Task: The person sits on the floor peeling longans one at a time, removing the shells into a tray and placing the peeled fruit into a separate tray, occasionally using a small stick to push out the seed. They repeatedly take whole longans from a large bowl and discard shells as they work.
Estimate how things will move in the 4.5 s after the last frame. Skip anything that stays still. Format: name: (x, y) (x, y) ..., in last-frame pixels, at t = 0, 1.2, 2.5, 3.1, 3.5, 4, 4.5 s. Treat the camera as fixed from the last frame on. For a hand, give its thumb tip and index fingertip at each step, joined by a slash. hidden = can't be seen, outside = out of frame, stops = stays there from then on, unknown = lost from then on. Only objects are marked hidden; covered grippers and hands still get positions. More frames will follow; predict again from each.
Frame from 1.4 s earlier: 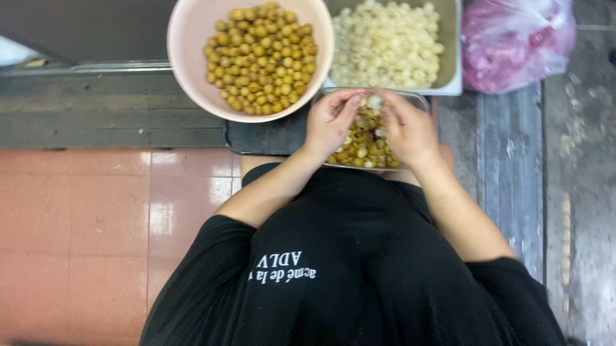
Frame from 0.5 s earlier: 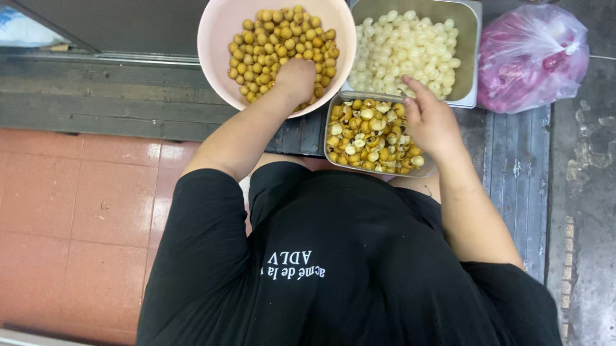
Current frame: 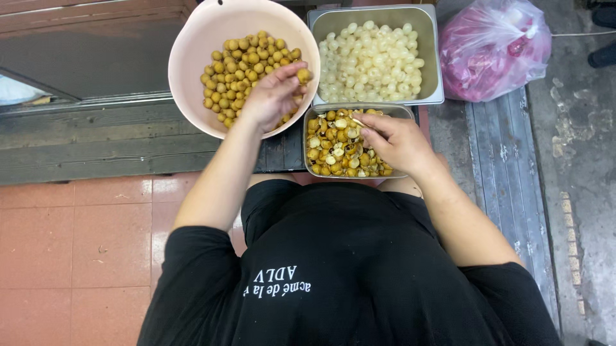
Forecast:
longan: (304, 75) (343, 107) (351, 113) (350, 121) (346, 109) stops
left hand: (300, 75)/(310, 60) (331, 107)/(341, 93) (345, 117)/(350, 100) (341, 121)/(348, 101) (339, 115)/(343, 100) (341, 118)/(346, 97) (341, 119)/(341, 100)
right hand: (363, 134)/(356, 117) (369, 122)/(359, 99) (365, 133)/(368, 109) (369, 136)/(369, 108) (367, 138)/(360, 121) (365, 130)/(364, 121) (358, 123)/(360, 117)

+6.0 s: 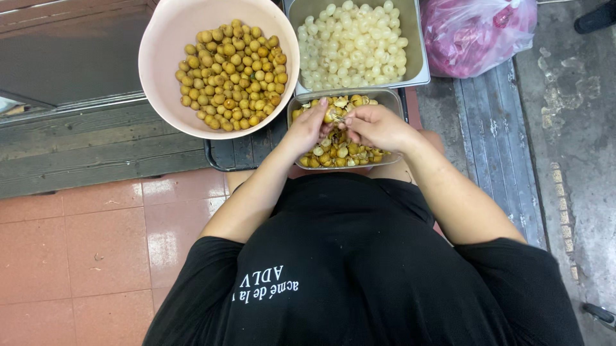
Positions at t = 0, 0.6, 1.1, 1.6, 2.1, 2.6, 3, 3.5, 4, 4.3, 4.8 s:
small wooden-handled pitting stick: (341, 118) (353, 97) (351, 106) hidden hidden hidden hidden (360, 118) (386, 103) (390, 108) (374, 119)
longan: (330, 114) (342, 103) (323, 96) (344, 103) hidden hidden hidden hidden hidden hidden hidden
longan: hidden hidden hidden hidden hidden hidden hidden (262, 44) (329, 89) (328, 92) (314, 100)
left hand: (327, 98)/(334, 119) (332, 112)/(338, 99) (317, 99)/(321, 85) (343, 111)/(339, 100) (320, 83)/(323, 70) (241, 109)/(246, 88) (240, 55)/(249, 42) (265, 45)/(271, 32) (316, 87)/(335, 83) (323, 95)/(334, 84) (312, 105)/(323, 94)
right hand: (344, 122)/(344, 132) (347, 102)/(350, 100) (342, 114)/(351, 112) (355, 109)/(347, 92) (412, 49)/(411, 23) (414, 99)/(408, 77) (391, 118)/(384, 99) (357, 126)/(348, 117) (351, 107)/(331, 75) (352, 110)/(333, 77) (345, 120)/(317, 98)

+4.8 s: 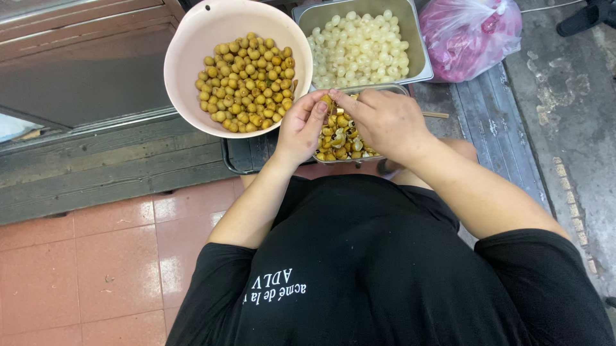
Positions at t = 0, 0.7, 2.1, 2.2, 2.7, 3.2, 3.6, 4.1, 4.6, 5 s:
small wooden-handled pitting stick: (387, 111) (359, 112) (356, 102) (356, 101) (388, 120) (353, 106) (392, 122) hidden hidden hidden
longan: (326, 101) (343, 104) (341, 97) (343, 96) (340, 104) (340, 105) (345, 108) (344, 121) (343, 112) (353, 118)
left hand: (325, 105)/(334, 95) (336, 106)/(345, 95) (336, 105)/(338, 89) (337, 104)/(338, 88) (335, 105)/(336, 100) (339, 112)/(338, 98) (343, 114)/(342, 102) (341, 107)/(336, 130) (343, 119)/(346, 106) (349, 122)/(352, 112)
right hand: (359, 115)/(333, 94) (365, 116)/(356, 99) (362, 111)/(359, 107) (362, 110)/(359, 105) (355, 112)/(356, 105) (357, 110)/(359, 107) (358, 113)/(362, 112) (356, 128)/(356, 132) (368, 136)/(366, 119) (358, 118)/(358, 112)

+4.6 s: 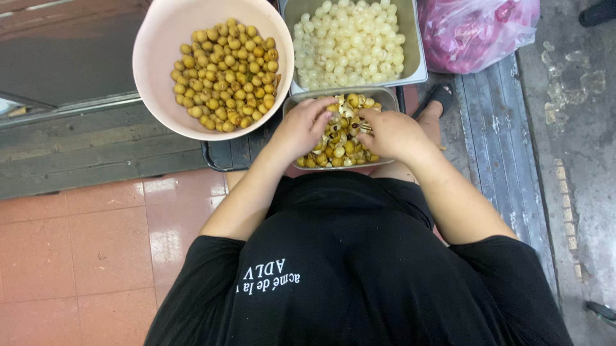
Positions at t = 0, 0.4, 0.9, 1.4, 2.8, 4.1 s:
longan: (331, 109) (340, 117) (336, 102) (343, 90) hidden hidden
left hand: (330, 116)/(335, 102) (336, 121)/(340, 109) (334, 113)/(334, 97) (318, 111)/(317, 96) (240, 84)/(242, 63) (337, 95)/(349, 94)
right hand: (357, 135)/(357, 116) (346, 117)/(347, 111) (352, 121)/(351, 96) (353, 98)/(346, 79) (396, 100)/(389, 84) (364, 84)/(356, 67)

